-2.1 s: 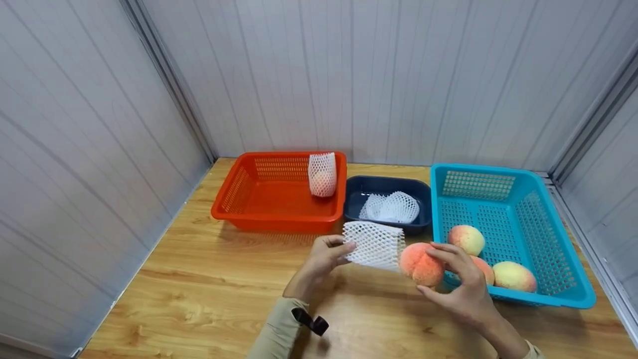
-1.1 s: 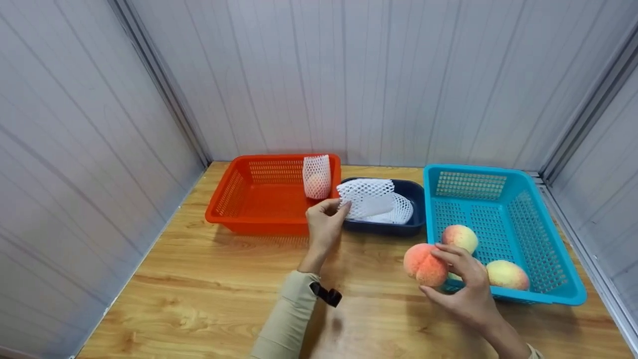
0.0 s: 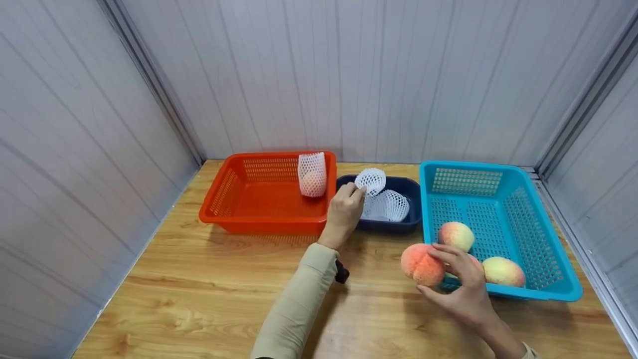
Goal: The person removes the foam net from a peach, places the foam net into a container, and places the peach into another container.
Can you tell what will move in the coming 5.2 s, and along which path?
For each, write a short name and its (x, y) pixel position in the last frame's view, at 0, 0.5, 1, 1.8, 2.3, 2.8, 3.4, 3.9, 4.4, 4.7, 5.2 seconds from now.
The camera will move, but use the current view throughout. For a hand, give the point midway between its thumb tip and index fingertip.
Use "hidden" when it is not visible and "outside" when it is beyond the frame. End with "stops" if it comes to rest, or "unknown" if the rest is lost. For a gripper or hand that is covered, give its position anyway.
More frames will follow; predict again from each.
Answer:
pink and yellow peach: (423, 264) (424, 265) (422, 265) (420, 263) (419, 262) (431, 260) (486, 238) (511, 227) (512, 227) (500, 232) (494, 240)
white foam net: (370, 183) (375, 191) (372, 194) stops
left hand: (360, 187) (363, 195) (368, 213) (382, 220) (382, 216) (382, 219) (424, 259) (440, 275) stops
right hand: (420, 268) (421, 270) (420, 270) (418, 267) (418, 267) (430, 264) (486, 241) (513, 226) (509, 218) (493, 222) (487, 229)

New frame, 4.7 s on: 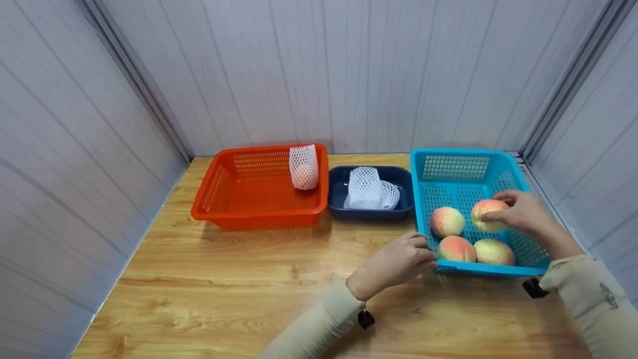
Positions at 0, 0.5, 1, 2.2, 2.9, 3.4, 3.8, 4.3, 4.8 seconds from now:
pink and yellow peach: (489, 214) (484, 222) stops
left hand: (434, 261) (434, 261) (434, 260) (436, 261) (412, 259) (351, 222) (323, 188) (292, 157) (300, 168)
right hand: (482, 206) (477, 212) (472, 213) (479, 204) (444, 241) (432, 255) (414, 270) (404, 284) (406, 289)

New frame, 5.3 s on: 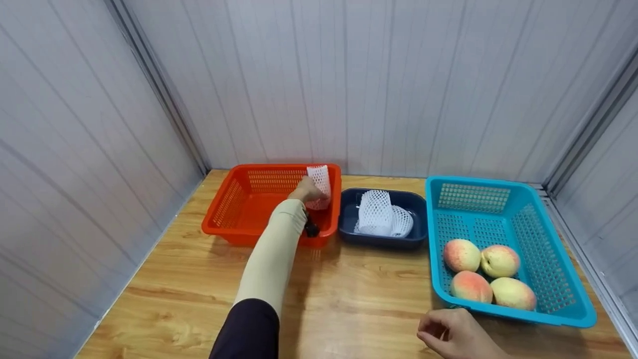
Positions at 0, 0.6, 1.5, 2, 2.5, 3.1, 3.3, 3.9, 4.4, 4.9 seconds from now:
reddish pink peach: (319, 195) (318, 200) (315, 199) (308, 193) (319, 202) (339, 240) (343, 254) (354, 273) (360, 275) (363, 277)
white foam net: (320, 185) (319, 191) (321, 190) (315, 187) (329, 197) (351, 238) (356, 253) (366, 274) (370, 277) (373, 279)
left hand: (318, 190) (318, 207) (317, 194) (307, 188) (319, 201) (339, 240) (345, 255) (353, 273) (358, 275) (361, 275)
right hand: (415, 333) (411, 334) (409, 338) (413, 335) (410, 335) (412, 328) (409, 321) (402, 315) stops

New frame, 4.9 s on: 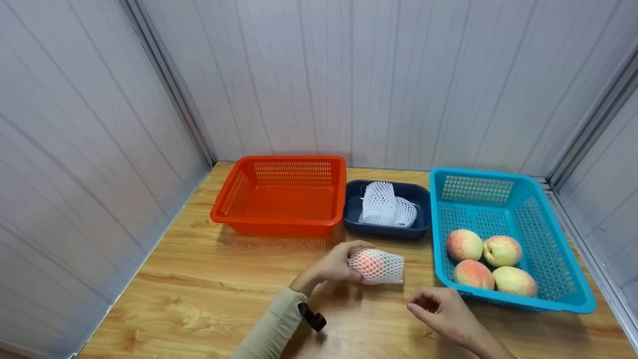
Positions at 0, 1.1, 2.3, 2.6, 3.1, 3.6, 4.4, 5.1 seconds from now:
left hand: (365, 262) (351, 249) (338, 259) (345, 254) (360, 252) (365, 255) (360, 257) (359, 265)
right hand: (405, 303) (406, 304) (388, 281) (387, 268) (390, 264) (392, 264) (390, 267) (394, 272)

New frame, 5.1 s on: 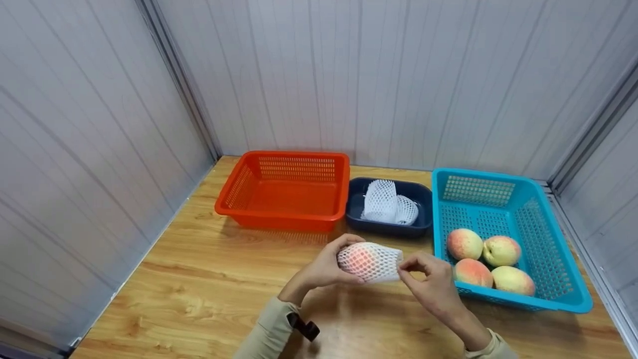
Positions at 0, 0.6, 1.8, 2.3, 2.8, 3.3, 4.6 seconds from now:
reddish pink peach: (358, 260) (373, 269) (387, 269) (390, 268) (397, 271) (411, 276) (429, 278)
white foam net: (371, 262) (381, 273) (388, 273) (389, 272) (390, 273) (387, 271) (379, 228)
left hand: (360, 260) (371, 268) (367, 263) (365, 263) (366, 263) (361, 260) (352, 230)
right hand: (395, 267) (390, 276) (390, 272) (394, 272) (395, 271) (408, 273) (426, 277)

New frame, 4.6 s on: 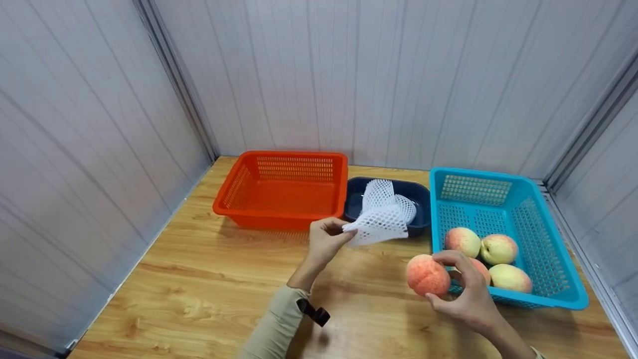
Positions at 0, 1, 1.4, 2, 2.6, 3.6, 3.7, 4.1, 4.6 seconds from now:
reddish pink peach: (428, 276) (428, 277) (429, 278) (429, 278) (427, 278) (427, 278) (427, 278) (430, 277) (444, 264)
white foam net: (378, 226) (396, 185) (402, 193) (400, 200) (391, 194) (386, 201) (386, 201) (386, 195) (378, 189)
left hand: (351, 229) (380, 195) (387, 199) (387, 200) (377, 201) (393, 211) (393, 211) (390, 206) (397, 213)
right hand: (424, 275) (426, 277) (427, 276) (426, 277) (424, 277) (425, 277) (426, 277) (427, 276) (442, 263)

